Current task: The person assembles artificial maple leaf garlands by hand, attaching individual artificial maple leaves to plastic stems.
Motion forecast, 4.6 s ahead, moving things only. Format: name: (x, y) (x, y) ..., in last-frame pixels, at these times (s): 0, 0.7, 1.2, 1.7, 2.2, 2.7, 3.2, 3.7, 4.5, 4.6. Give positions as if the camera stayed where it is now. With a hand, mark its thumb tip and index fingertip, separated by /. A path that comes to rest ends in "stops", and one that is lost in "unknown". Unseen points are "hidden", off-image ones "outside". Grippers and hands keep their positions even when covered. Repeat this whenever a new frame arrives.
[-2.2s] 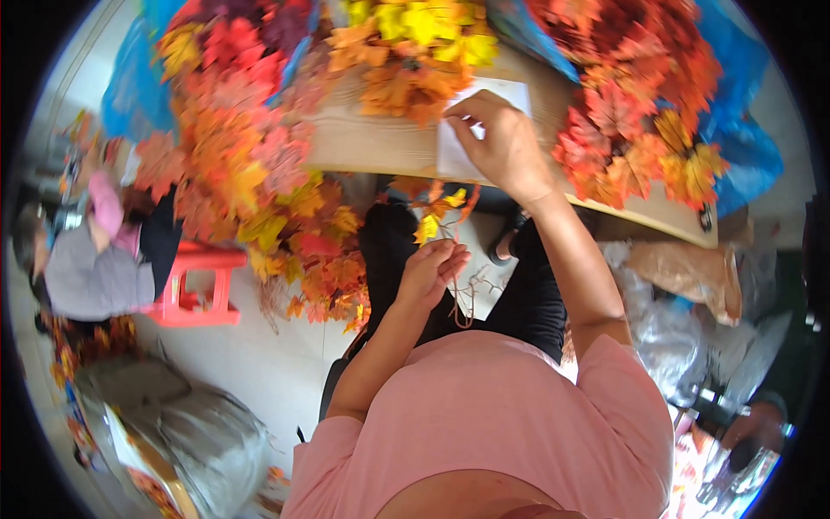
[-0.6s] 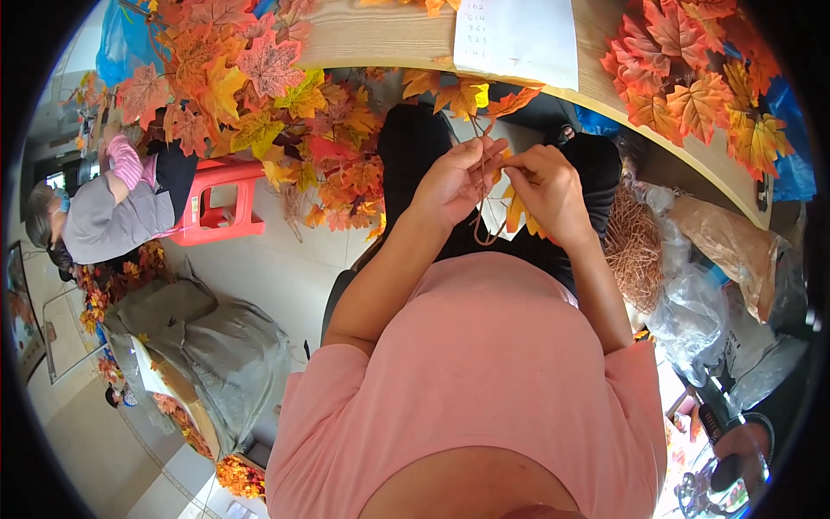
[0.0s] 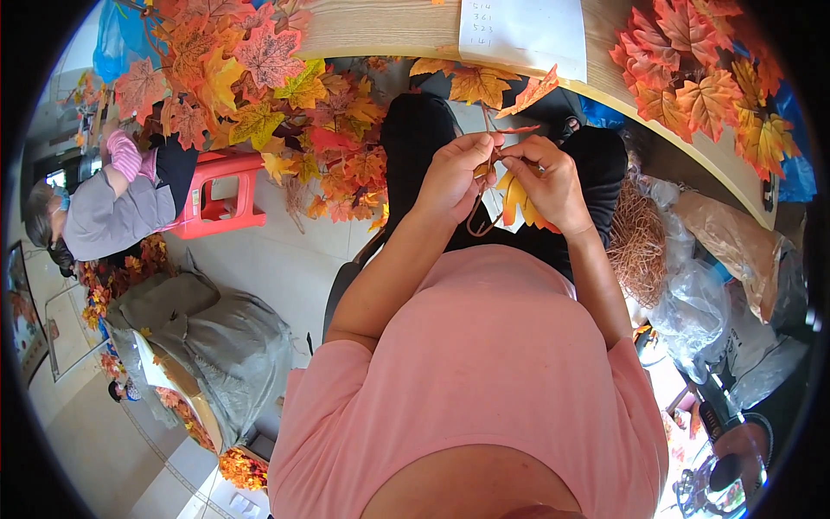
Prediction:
brown plastic garland stem with maple leaves: (489, 140) (499, 136) (457, 136) (448, 129) (445, 119) (499, 120) (498, 122) (504, 126) (512, 148) (511, 180)
pale pink maple leaf sprig: hidden hidden outside (286, 11) (411, 49) (474, 124) (464, 124) (473, 122) hidden hidden
left hand: (485, 137)/(497, 138) (490, 153)/(497, 148) (452, 147)/(463, 157) (449, 153)/(468, 152) (453, 131)/(468, 130) (514, 144)/(516, 146) (511, 152)/(511, 151) (506, 152)/(515, 146) (498, 151)/(514, 158) (490, 144)/(507, 150)
right hand: (509, 161)/(507, 154) (503, 156)/(500, 154) (390, 31)/(407, 31) outside (495, 68)/(488, 48) (525, 172)/(526, 163) (521, 171)/(520, 166) (518, 151)/(519, 152) (531, 135)/(534, 126) (537, 125)/(535, 110)

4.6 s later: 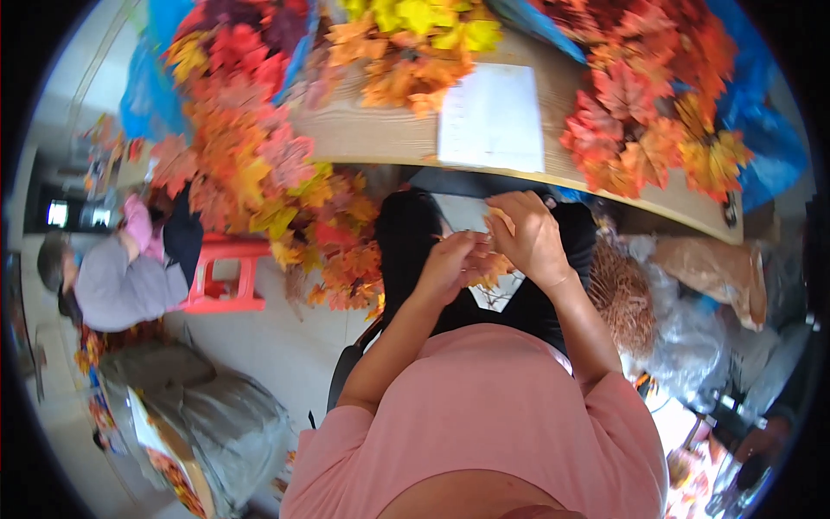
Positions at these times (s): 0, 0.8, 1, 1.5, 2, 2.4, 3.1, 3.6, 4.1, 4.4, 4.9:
brown plastic garland stem with maple leaves: (490, 265) (490, 242) (495, 234) (487, 226) (485, 237) (482, 226) (472, 248) (461, 215) (463, 217) (472, 230) (451, 214)
red-orange maple leaf sprig: (652, 153) (640, 157) (663, 155) (487, 251) (489, 262) (500, 266) hidden hidden hidden hidden hidden
red and purple maple leaf sprig: hidden hidden hidden hidden hidden hidden outside outside outside outside (472, 231)
left hand: (470, 236)/(485, 239) (456, 221)/(466, 226) (459, 214)/(466, 219) (473, 218)/(480, 223) (480, 229)/(485, 231) (490, 236)/(494, 233) (478, 231)/(482, 235) (460, 218)/(467, 220) (461, 217)/(468, 220) (464, 227)/(471, 232) (443, 209)/(450, 208)
right hand: (506, 215)/(504, 203) (653, 128)/(657, 123) (685, 140)/(689, 133) (500, 252)/(503, 247) (491, 250)/(490, 244) (497, 240)/(491, 241) (479, 203)/(475, 196) outside outside outside (501, 223)/(510, 223)

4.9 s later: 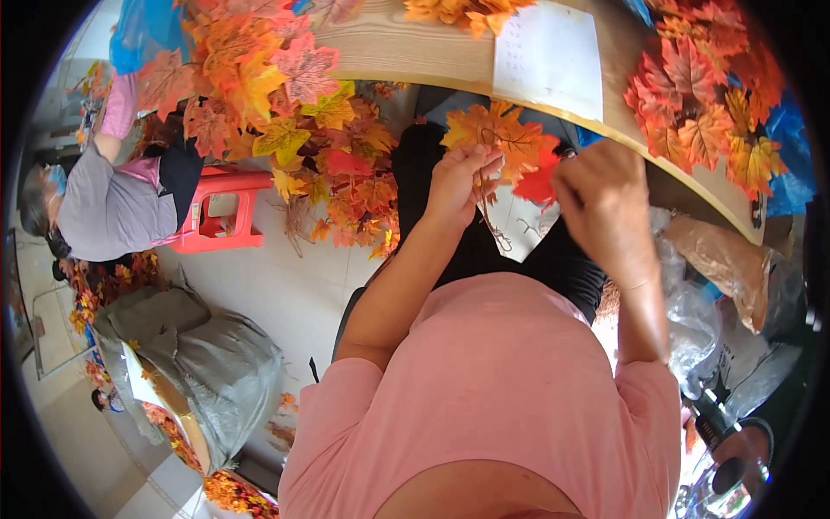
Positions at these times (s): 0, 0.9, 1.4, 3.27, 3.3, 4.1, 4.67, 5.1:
brown plastic garland stem with maple leaves: (490, 153) (526, 160) (521, 168) (474, 143) (480, 144) (521, 159) (528, 161) (533, 164)
red and purple maple leaf sprig: (539, 176) (540, 220) (534, 227) (453, 159) (456, 158) (484, 164) (485, 160) (491, 158)
yellow-green maple leaf sprig: hidden hidden hidden (580, 121) (579, 157) (530, 228) (533, 226) (544, 230)
left hand: (483, 147)/(490, 147) (515, 170)/(524, 169) (518, 183)/(527, 186) (488, 156)/(496, 154) (493, 155)/(500, 154) (529, 182)/(530, 176) (532, 189)/(530, 179) (532, 194)/(531, 185)
right hand: (563, 173)/(574, 174) (531, 188)/(530, 185) (524, 196)/(519, 196) (628, 130)/(623, 117) (622, 153)/(617, 142) (542, 202)/(541, 194) (541, 203)/(541, 196) (539, 204)/(536, 202)

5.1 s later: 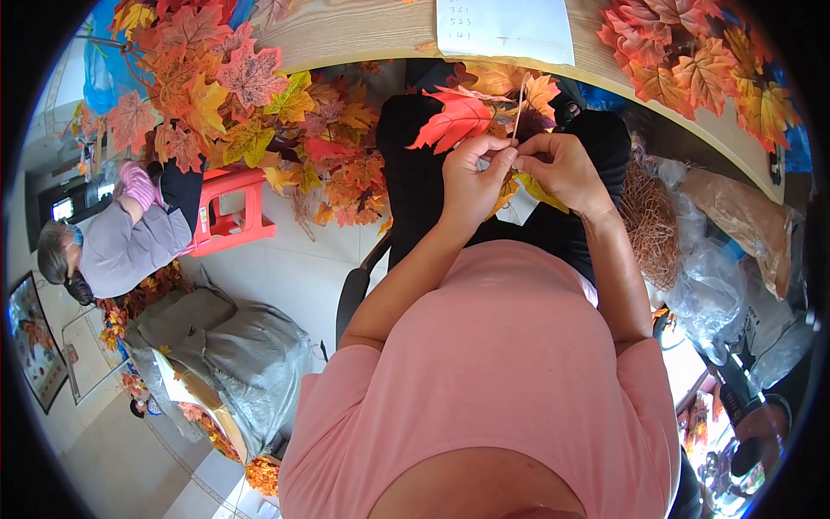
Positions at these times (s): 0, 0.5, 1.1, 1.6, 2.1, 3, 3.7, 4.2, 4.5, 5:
brown plastic garland stem with maple leaves: (508, 119) (502, 129) (497, 126) (495, 127) (485, 119) (504, 134) (468, 124) (468, 133) (460, 126) (457, 118)
red and purple maple leaf sprig: (456, 119) (472, 135) (465, 122) (463, 133) (439, 128) (465, 141) hidden hidden hidden hidden
yellow-green maple leaf sprig: (529, 189) (535, 137) (521, 112) (511, 112) (461, 74) (500, 83) (434, 98) (446, 100) (439, 95) (416, 100)
red-orange maple leaf sprig: hidden (704, 72) (704, 72) (692, 70) (550, 180) (512, 203) hidden hidden hidden hidden
left hand: (512, 151)/(511, 142) (513, 175)/(522, 173) (492, 129)/(506, 131) (493, 137)/(506, 138) (490, 127)/(500, 124) (517, 154)/(526, 157) (491, 134)/(495, 138) (489, 136)/(498, 141) (478, 128)/(491, 136) (465, 126)/(466, 121)
right hand: (519, 162)/(517, 159) (540, 120)/(545, 120) (625, 92)/(627, 77) (711, 50)/(714, 45) (569, 180)/(569, 171) (526, 170)/(522, 170) (458, 73)/(456, 68) outside unknown

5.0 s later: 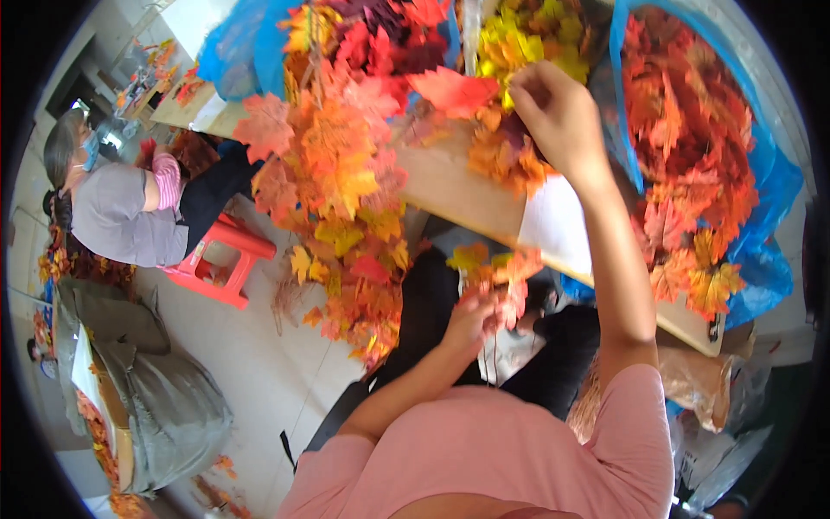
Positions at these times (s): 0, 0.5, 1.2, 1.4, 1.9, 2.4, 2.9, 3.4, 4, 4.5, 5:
brown plastic garland stem with maple leaves: (497, 285) (520, 295) (523, 302) (525, 303) (523, 308) (501, 302) (500, 308) (496, 305) (496, 294) (507, 284) (522, 294)
yellow-green maple leaf sprig: (472, 261) (501, 253) hidden hidden hidden hidden hidden hidden hidden hidden hidden
red and purple maple leaf sprig: (460, 93) (523, 342) (508, 355) (506, 357) (511, 343) hidden hidden hidden hidden hidden hidden
pale pink maple leaf sprig: hidden hidden hidden hidden hidden (439, 122) (411, 123) (417, 128) (458, 145) (538, 344) (541, 357)
left hand: (500, 293)/(501, 289) (518, 302)/(523, 300) (515, 313)/(521, 311) (519, 315)/(524, 316) (515, 328)/(517, 327) (507, 305)/(519, 308) (501, 316)/(517, 316) (504, 318)/(518, 315) (500, 307)/(509, 313) (525, 303)/(525, 307) (532, 318)/(530, 320)
right hand: (520, 89)/(521, 86) (545, 331)/(546, 326) (525, 330)/(522, 326) (525, 329)/(522, 326) (531, 317)/(530, 317) (530, 253)/(530, 248) (429, 110)/(422, 99) (441, 110)/(432, 103) (496, 150)/(493, 141) (545, 332)/(546, 326) (532, 340)/(530, 335)

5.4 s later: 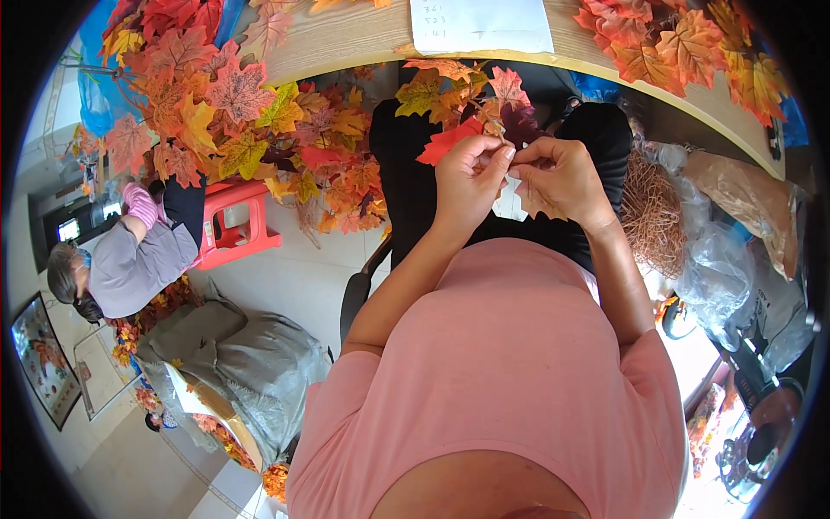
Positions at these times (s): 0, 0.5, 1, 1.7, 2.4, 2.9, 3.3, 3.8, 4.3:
brown plastic garland stem with maple leaves: (482, 117) (485, 118) (483, 125) (489, 133) (496, 145) (487, 121) (485, 122) (473, 114) (483, 113)
red-orange maple leaf sprig: (690, 47) (690, 47) (690, 47) (690, 47) (690, 47) (696, 30) (688, 35) (582, 141) hidden
left hand: (508, 151)/(507, 150) (514, 160)/(511, 158) (503, 147)/(507, 150) (501, 152)/(510, 150) (499, 170)/(510, 173) (483, 138)/(495, 135) (479, 130)/(492, 126) (477, 128)/(487, 126) (492, 130)/(501, 129)
right hand: (519, 168)/(519, 166) (517, 170)/(520, 170) (514, 161)/(516, 162) (515, 166)/(523, 172) (519, 123)/(520, 113) (681, 29)/(689, 28) (712, 24)/(713, 20) (593, 149)/(592, 146) (515, 152)/(512, 145)

